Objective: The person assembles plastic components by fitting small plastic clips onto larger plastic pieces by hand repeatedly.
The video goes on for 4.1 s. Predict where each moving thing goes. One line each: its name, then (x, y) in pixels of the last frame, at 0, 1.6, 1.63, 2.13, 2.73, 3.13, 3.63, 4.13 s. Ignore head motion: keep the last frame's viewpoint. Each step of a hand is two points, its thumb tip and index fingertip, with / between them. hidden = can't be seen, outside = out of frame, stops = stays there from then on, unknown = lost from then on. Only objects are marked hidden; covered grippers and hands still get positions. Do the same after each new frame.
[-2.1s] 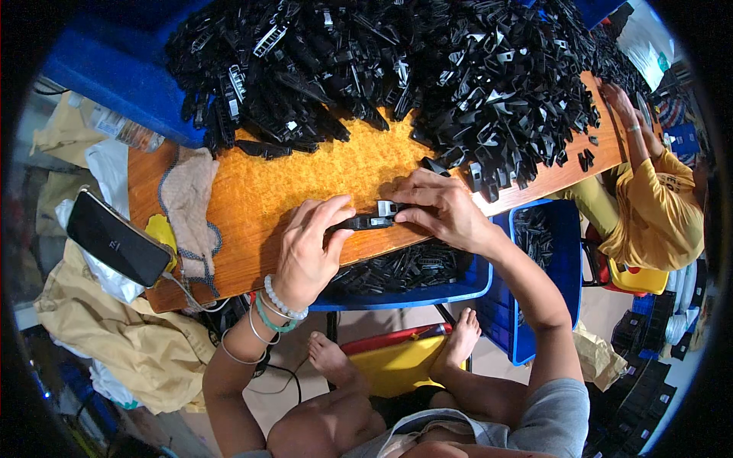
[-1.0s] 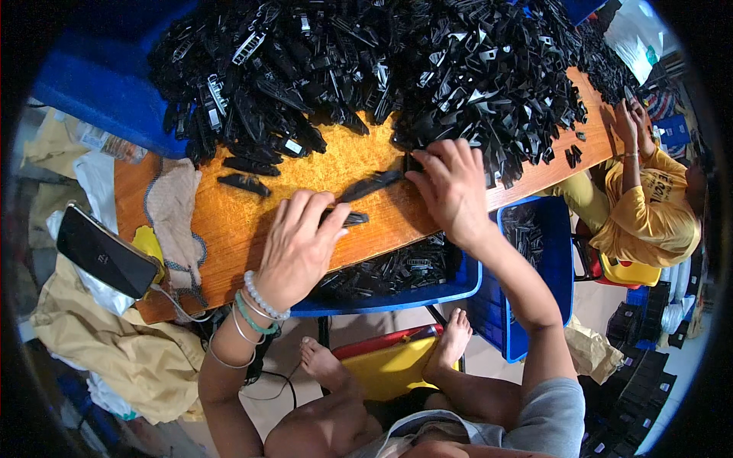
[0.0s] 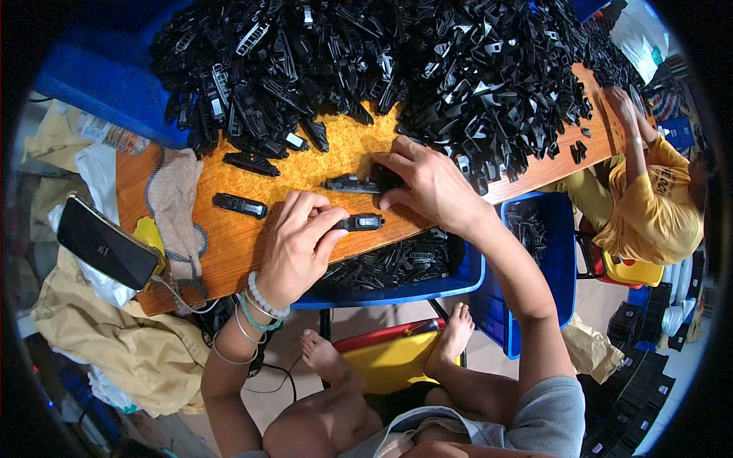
long black plastic piece: (359, 222) (364, 202) (365, 203) (360, 206) (359, 208) (363, 206) hidden hidden
small black plastic clip: hidden (448, 169) (448, 169) (407, 175) (381, 201) (389, 203) hidden hidden
long black plastic piece: (240, 205) (240, 205) (240, 205) (240, 205) (240, 205) (240, 205) (240, 205) (333, 219)
small black plastic clip: hidden hidden hidden hidden (440, 155) (440, 155) (440, 155) (385, 181)
long black plastic piece: (352, 184) (410, 149) stops
left hand: (337, 230)/(340, 214) (340, 211)/(338, 193) (339, 213)/(338, 195) (337, 215)/(336, 200) (338, 216)/(337, 201) (336, 216)/(337, 199) (288, 231)/(284, 211) (313, 223)/(310, 203)
right hand: (388, 193)/(380, 158) (455, 185)/(468, 173) (448, 185)/(460, 173) (421, 173)/(426, 165) (391, 213)/(383, 189) (394, 214)/(392, 193) (407, 243)/(398, 219) (391, 191)/(387, 168)

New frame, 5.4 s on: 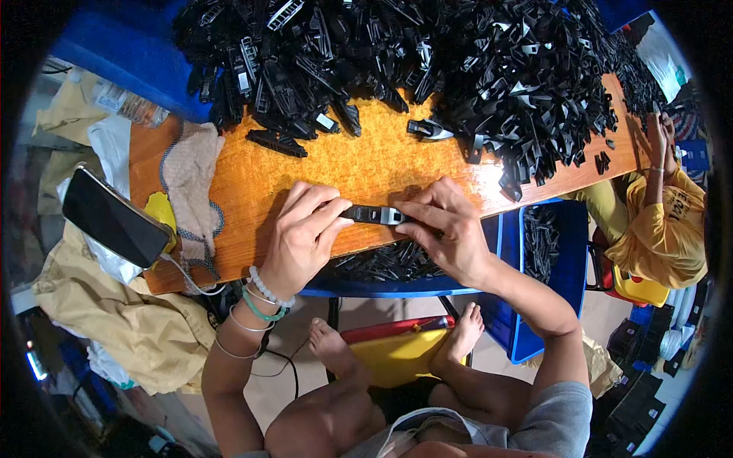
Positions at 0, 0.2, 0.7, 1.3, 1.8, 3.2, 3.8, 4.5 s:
small black plastic clip: (392, 215) (372, 208) hidden hidden hidden hidden hidden hidden
long black plastic piece: (276, 143) (276, 143) (326, 167) (371, 207) (369, 207) hidden hidden hidden
small black plastic clip: hidden hidden (423, 124) (404, 178) (394, 204) hidden hidden hidden
long black plastic piece: hidden hidden (281, 136) (281, 136) (281, 136) (376, 203) hidden hidden
small black plastic clip: hidden hidden hidden (390, 132) (390, 132) (404, 207) hidden hidden
long black plastic piece: hidden hidden hidden hidden hidden (370, 175) (370, 174) (385, 190)
small black plastic clip: hidden hidden hidden hidden hidden hidden (486, 142) (412, 182)
left hand: (344, 220)/(344, 202) (348, 216)/(348, 197) (328, 182)/(331, 167) (348, 208)/(347, 194) (348, 212)/(350, 197) (348, 207)/(346, 191) (356, 184)/(352, 164) (370, 197)/(367, 182)
right hand: (400, 230)/(396, 207) (381, 223)/(376, 200) (437, 132)/(435, 112) (405, 188)/(389, 169) (398, 219)/(391, 192) (404, 227)/(404, 198) (488, 158)/(472, 127) (424, 200)/(416, 170)

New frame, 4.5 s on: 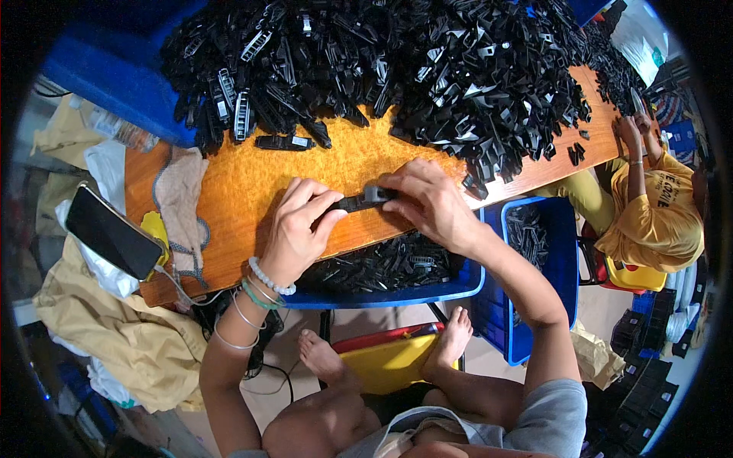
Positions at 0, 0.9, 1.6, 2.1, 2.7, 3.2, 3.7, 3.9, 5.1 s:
long black plastic piece: (284, 143) (298, 154) (359, 204) (360, 204) hidden hidden hidden hidden hidden
small black plastic clip: (474, 187) (480, 190) (383, 193) (386, 198) hidden hidden hidden hidden hidden
long black plastic piece: hidden hidden (278, 139) (278, 139) (278, 139) (348, 189) (372, 218) (375, 218) (380, 217)
small black plastic clip: hidden hidden hidden hidden hidden (445, 169) (424, 174) (423, 176) (419, 165)
small black plastic clip: hidden hidden hidden hidden hidden (423, 161) (399, 163) stops
small black plastic clip: hidden hidden hidden hidden hidden (407, 170) (377, 179) stops
left hand: (340, 210)/(336, 197) (310, 166)/(298, 150) (344, 212)/(348, 197) (344, 213)/(346, 199) (321, 192)/(322, 170) (349, 196)/(347, 170) (364, 225)/(361, 206) stops
right hand: (393, 210)/(382, 182) (473, 203)/(485, 186) (390, 189)/(379, 183) (393, 207)/(387, 191) (405, 249)/(399, 230) (457, 183)/(456, 162) (434, 184)/(436, 163) (428, 186)/(432, 169) (426, 179)/(425, 157)

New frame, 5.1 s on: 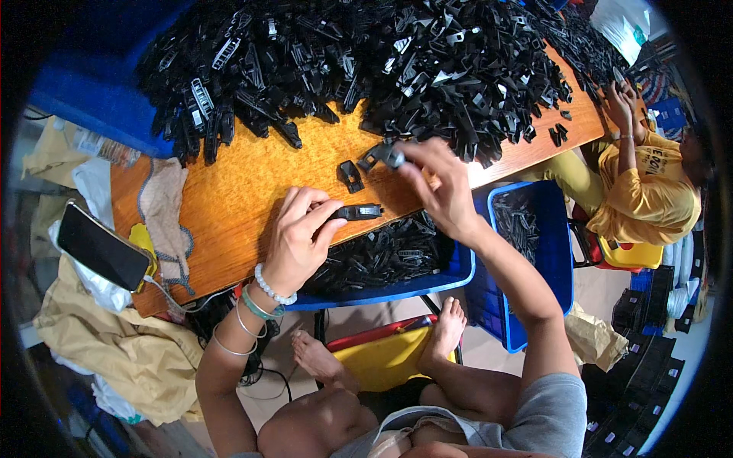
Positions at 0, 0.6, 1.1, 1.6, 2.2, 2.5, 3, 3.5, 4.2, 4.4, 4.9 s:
small black plastic clip: (392, 157) (363, 215) hidden hidden hidden hidden hidden hidden hidden hidden hidden
long black plastic piece: hidden (286, 129) (294, 147) (330, 216) (334, 223) (355, 233) hidden hidden hidden hidden hidden
small black plastic clip: (372, 157) (372, 157) (382, 149) (358, 206) (348, 219) (361, 218) hidden hidden hidden hidden hidden
small black plastic clip: (350, 176) (350, 176) (350, 176) (350, 176) (350, 176) (350, 176) (326, 222) (360, 194) (350, 216) (347, 217) hidden
long black plastic piece: hidden hidden hidden hidden hidden hidden hidden (310, 192) (334, 221) (332, 222) hidden
long black plastic piece: hidden hidden hidden hidden hidden hidden hidden (298, 135) (298, 135) (298, 135) (313, 155)
long black plastic piece: hidden hidden hidden hidden hidden hidden hidden (278, 131) (278, 131) (278, 131) (294, 140)
left hand: (338, 222)/(337, 204) (351, 229)/(344, 209) (291, 176)/(287, 161) (310, 223)/(314, 212) (322, 231)/(327, 217) (329, 235)/(325, 214) (306, 128)/(280, 117) (315, 202)/(308, 186) (327, 229)/(328, 208) (337, 239)/(330, 208) (305, 179)/(300, 158)
right hand: (400, 170)/(398, 149) (378, 222)/(368, 207) (382, 161)/(384, 139) (364, 215)/(355, 194) (360, 225)/(344, 208) (368, 207)/(360, 193) (326, 229)/(328, 215) (352, 209)/(354, 185) (364, 226)/(357, 200) (357, 236)/(352, 211) (389, 170)/(394, 155)

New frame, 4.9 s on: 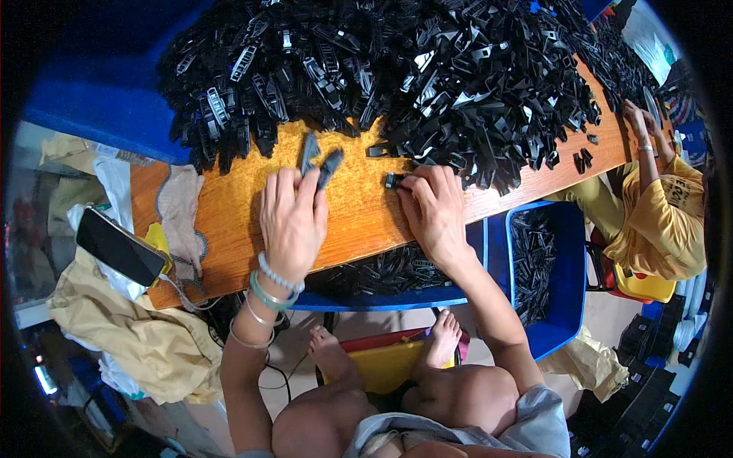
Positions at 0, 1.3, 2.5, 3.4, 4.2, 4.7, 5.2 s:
long black plastic piece: (308, 155) (355, 188) (389, 225) hidden hidden hidden hidden
long black plastic piece: hidden hidden hidden hidden (350, 213) (367, 226) (358, 231)
small black plastic clip: hidden hidden (416, 176) (416, 176) (419, 183) (407, 221) (397, 220)
small black plastic clip: hidden hidden hidden hidden hidden (439, 197) (457, 184)
left hand: (318, 193)/(314, 173) (352, 231)/(354, 193) (366, 230)/(369, 215) (355, 198)/(349, 163) (343, 221)/(342, 191) (358, 236)/(355, 217) (346, 241)/(341, 223)
right hand: (403, 189)/(409, 176) (398, 257)/(386, 236) (432, 217)/(436, 200) (419, 255)/(414, 229) (423, 189)/(421, 166) (395, 227)/(397, 200) (400, 237)/(400, 213)

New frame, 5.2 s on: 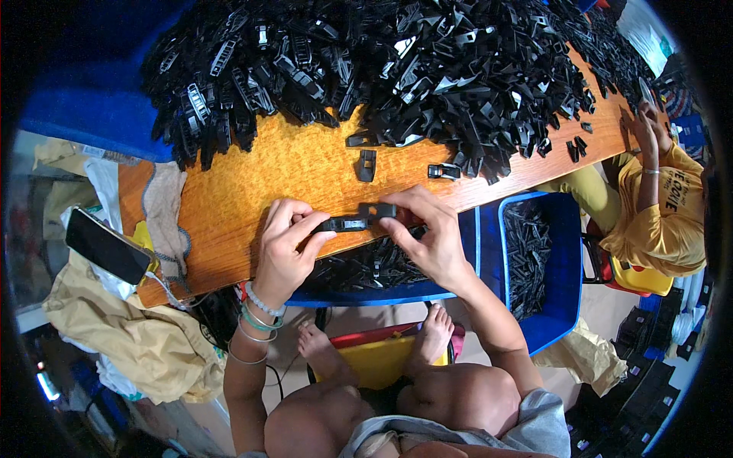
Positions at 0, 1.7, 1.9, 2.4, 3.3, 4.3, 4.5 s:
long black plastic piece: hidden (315, 215) (332, 218) (344, 211) (351, 219) hidden hidden
small black plastic clip: (366, 165) (381, 185) (381, 189) (379, 206) (366, 216) hidden hidden
long black plastic piece: hidden hidden hidden hidden hidden (320, 197) (343, 213)
small black plastic clip: (443, 172) (443, 172) (443, 172) (443, 172) (443, 172) (402, 178) (404, 179)
left hand: (329, 234)/(324, 215) (302, 223)/(299, 203) (323, 223)/(319, 213) (329, 217)/(327, 202) (345, 224)/(343, 211) (333, 200)/(324, 169) (343, 222)/(330, 210)
right hand: (384, 228)/(384, 204) (391, 174)/(370, 164) (388, 183)/(367, 168) (379, 218)/(376, 190) (380, 222)/(376, 203) (403, 187)/(401, 161) (397, 187)/(401, 166)

